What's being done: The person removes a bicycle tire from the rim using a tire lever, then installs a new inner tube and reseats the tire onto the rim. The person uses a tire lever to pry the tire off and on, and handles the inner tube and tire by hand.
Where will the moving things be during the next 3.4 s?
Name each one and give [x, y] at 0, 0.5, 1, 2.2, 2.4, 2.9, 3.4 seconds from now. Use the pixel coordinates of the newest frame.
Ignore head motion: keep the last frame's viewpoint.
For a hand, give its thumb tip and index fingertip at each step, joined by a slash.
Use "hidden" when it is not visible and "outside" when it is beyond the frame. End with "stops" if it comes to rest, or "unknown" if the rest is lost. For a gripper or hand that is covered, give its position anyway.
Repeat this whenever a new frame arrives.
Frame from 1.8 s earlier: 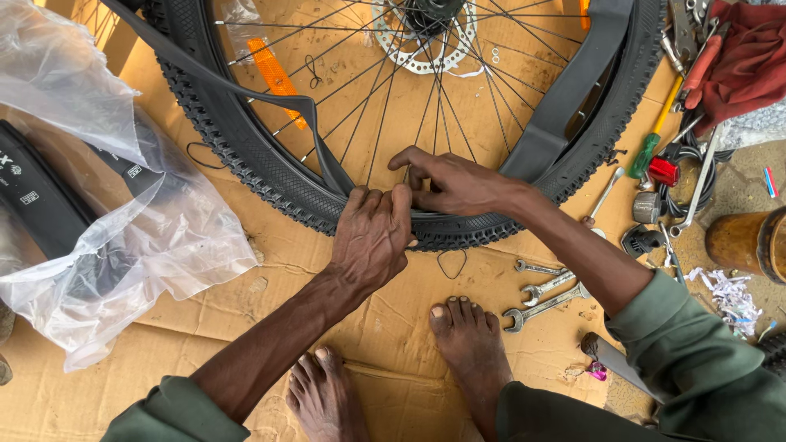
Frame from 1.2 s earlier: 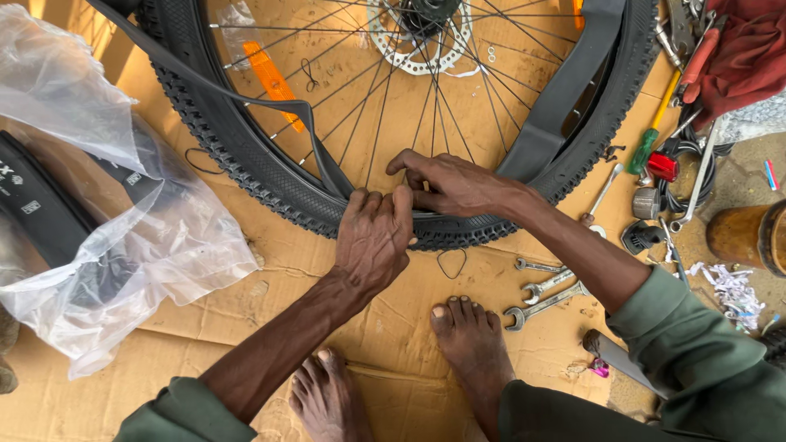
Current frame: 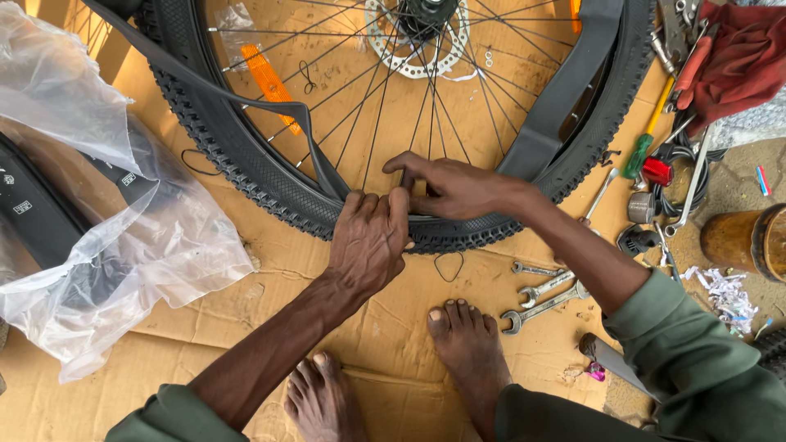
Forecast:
dark gray rubber inner tube: [555, 104] [553, 107] [553, 106] [555, 105] [554, 106] [555, 107] [570, 100]
left hand: [395, 235]/[396, 212] [393, 238]/[396, 215] [395, 238]/[396, 212] [391, 233]/[397, 214] [394, 233]/[397, 211] [395, 239]/[396, 212] [350, 238]/[362, 169]
right hand: [409, 203]/[390, 173] [412, 205]/[390, 174] [411, 203]/[389, 173] [408, 204]/[389, 173] [408, 204]/[389, 172] [405, 205]/[388, 175] [496, 185]/[477, 151]

